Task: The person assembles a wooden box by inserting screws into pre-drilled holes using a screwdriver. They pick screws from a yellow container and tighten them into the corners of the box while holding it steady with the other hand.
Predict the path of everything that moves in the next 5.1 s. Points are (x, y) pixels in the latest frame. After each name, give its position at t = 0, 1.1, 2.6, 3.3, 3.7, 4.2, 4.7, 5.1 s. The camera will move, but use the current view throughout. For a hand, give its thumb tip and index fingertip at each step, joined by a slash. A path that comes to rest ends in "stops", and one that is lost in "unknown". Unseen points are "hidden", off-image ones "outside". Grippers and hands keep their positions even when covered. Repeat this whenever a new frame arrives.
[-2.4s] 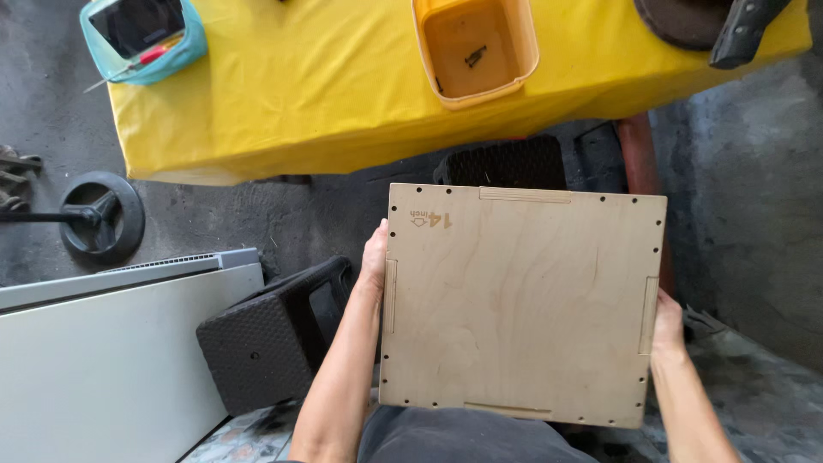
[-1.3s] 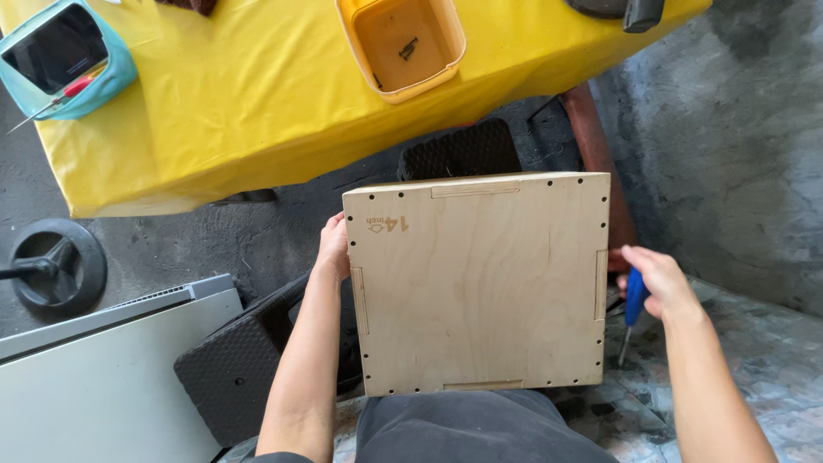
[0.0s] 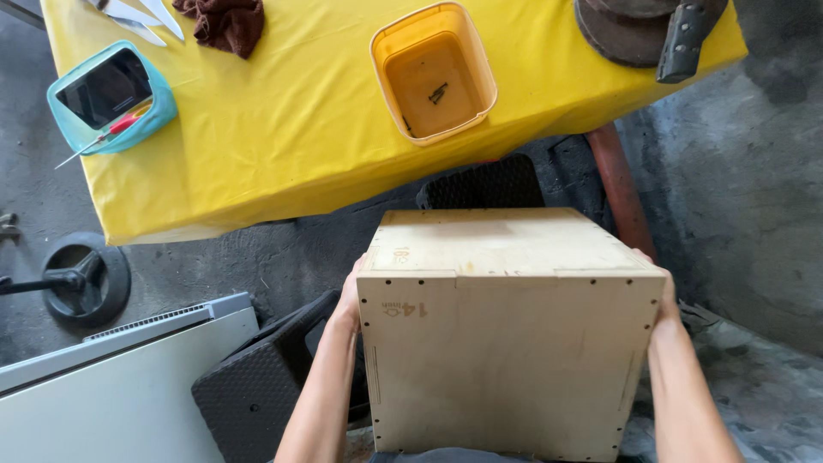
plywood box: (508, 328) (541, 252) (535, 226) stops
blue-handled screwdriver: hidden hidden (701, 227) (714, 222) (773, 238) outside (813, 194) (779, 157)
left hand: (376, 257)/(386, 251) (382, 268)/(413, 266) (446, 104)/(448, 105) (458, 113)/(458, 107) (539, 151)/(540, 149) (604, 191)/(605, 187) (609, 187)/(611, 180) (610, 186)/(621, 146)
right hand: (639, 252)/(619, 249) (701, 266)/(678, 272) (789, 199)/(748, 204) (814, 181)/(749, 193) outside outside outside outside/(815, 123)

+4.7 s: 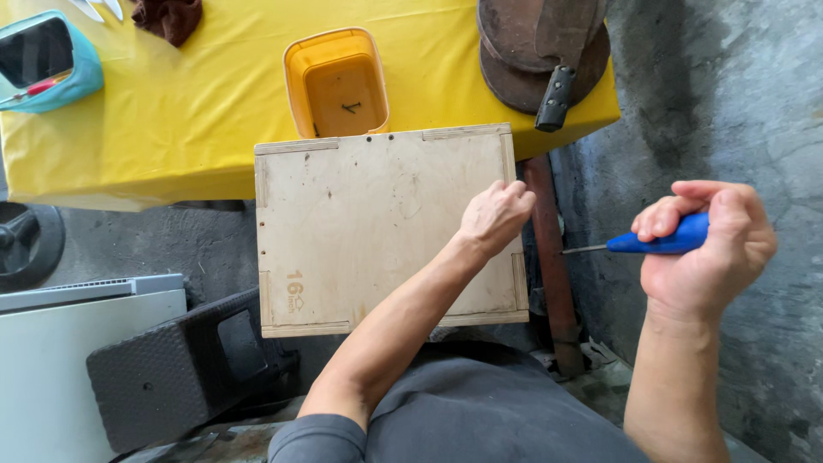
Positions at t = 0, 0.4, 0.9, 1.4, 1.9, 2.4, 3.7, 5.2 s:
plywood box: (390, 231) (390, 231) (384, 226) (380, 222) (385, 222) (384, 224) (378, 224) (370, 227)
blue-handled screwdriver: (646, 240) (610, 201) (587, 182) (591, 178) (597, 173) (570, 174) (584, 169) (568, 151)
small dark screw: hidden hidden (516, 198) (516, 198) (521, 196) (516, 195) (492, 186) (492, 186)
left hand: (517, 212)/(520, 206) (516, 211)/(525, 175) (498, 211)/(489, 175) (503, 211)/(495, 183) (521, 197)/(518, 193) (521, 200)/(520, 191) (467, 196)/(465, 184) (459, 189)/(460, 178)
right hand: (727, 198)/(684, 214) (706, 161)/(644, 175) (667, 132)/(610, 152) (677, 127)/(624, 155) (684, 121)/(632, 148) (624, 124)/(581, 148) (594, 135)/(611, 143) (619, 90)/(599, 113)

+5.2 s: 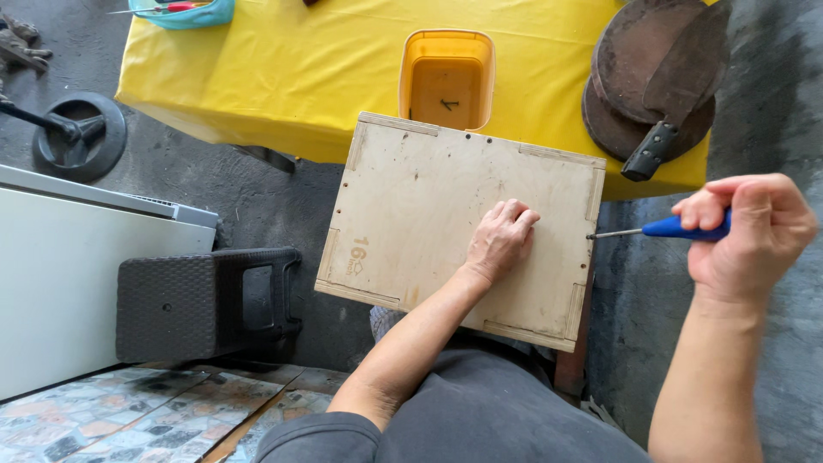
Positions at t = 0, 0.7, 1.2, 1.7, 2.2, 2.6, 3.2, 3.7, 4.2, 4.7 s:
blue-handled screwdriver: (669, 228) (662, 230) (654, 231) (649, 223) (662, 216) (662, 233) (645, 224) (658, 236) (662, 220) (664, 231)
right hand: (744, 189)/(711, 203) (689, 226)/(649, 210) (689, 209)/(665, 195) (718, 166)/(688, 179) (680, 221)/(649, 208) (733, 183)/(711, 193) (677, 208)/(642, 206) (691, 233)/(658, 203) (703, 173)/(692, 187) (686, 234)/(654, 196)

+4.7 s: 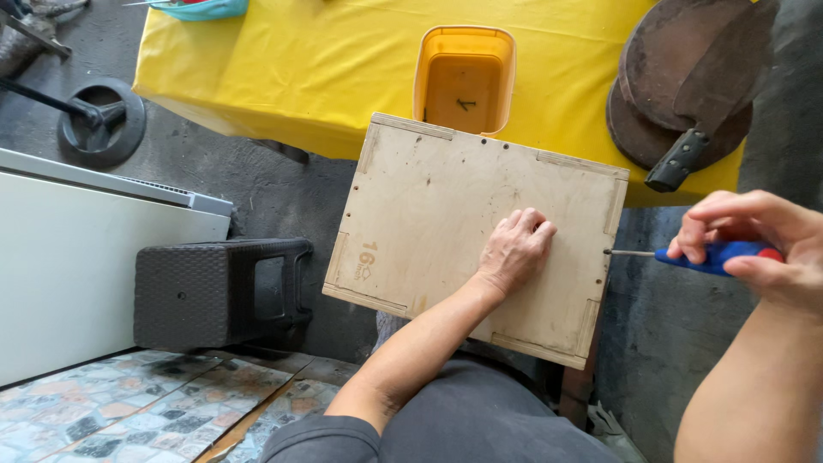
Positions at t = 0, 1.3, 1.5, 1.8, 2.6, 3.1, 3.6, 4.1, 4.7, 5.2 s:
blue-handled screwdriver: (694, 256) (691, 250) (679, 249) (685, 250) (677, 245) (685, 253) (678, 231) (684, 258) (665, 239) (674, 251)
right hand: (719, 261)/(686, 217) (693, 253)/(674, 241) (703, 215)/(696, 223) (754, 223)/(731, 221) (759, 207)/(716, 203) (783, 211)/(758, 216) (674, 232)/(671, 221) (778, 227)/(745, 232) (698, 212)/(677, 204) (772, 211)/(742, 215)

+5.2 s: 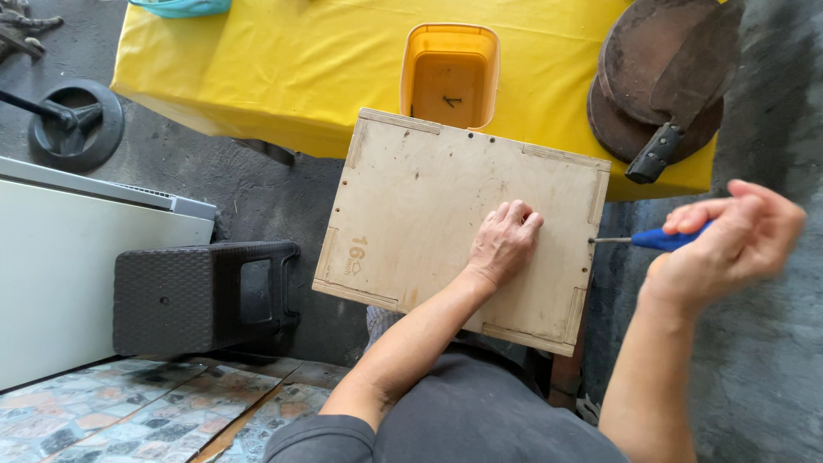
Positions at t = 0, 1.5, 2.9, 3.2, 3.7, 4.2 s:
blue-handled screwdriver: (660, 239) (677, 243) (648, 232) (655, 234) (668, 240) (653, 237)
right hand: (751, 197)/(722, 202) (710, 238)/(683, 198) (648, 241)/(626, 222) (676, 196)/(668, 199) (715, 229)/(694, 206) (690, 213)/(672, 210)

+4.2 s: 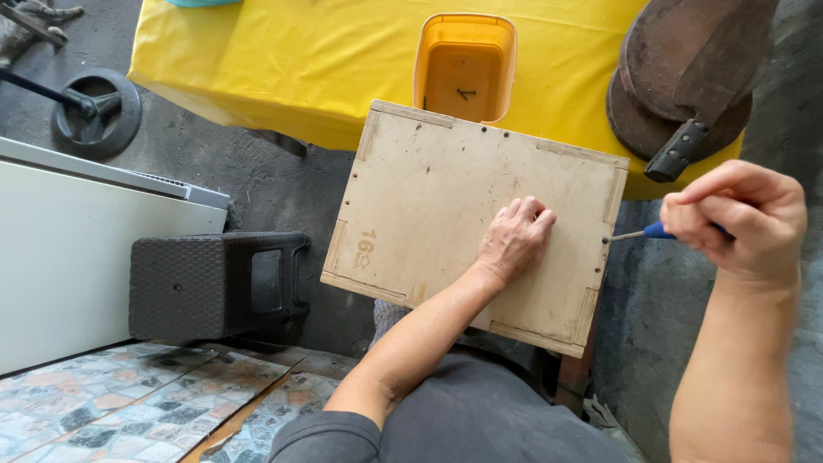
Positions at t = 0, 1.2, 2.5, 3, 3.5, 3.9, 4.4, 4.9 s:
blue-handled screwdriver: (666, 229) (664, 220) (671, 229) (685, 235) (690, 252) (648, 245) (600, 261) (647, 290)
left hand: (543, 226)/(547, 220) (538, 222)/(542, 217) (538, 221)/(541, 218) (542, 231)/(547, 225) (550, 244)/(556, 239) (527, 172)/(530, 166) (478, 143)/(480, 145) (531, 163)/(533, 156)
right hand: (705, 206)/(686, 202) (665, 203)/(664, 196) (724, 186)/(725, 190) (693, 223)/(697, 218) (745, 219)/(741, 214) (712, 230)/(694, 230) (640, 245)/(629, 248) (751, 295)/(727, 297)

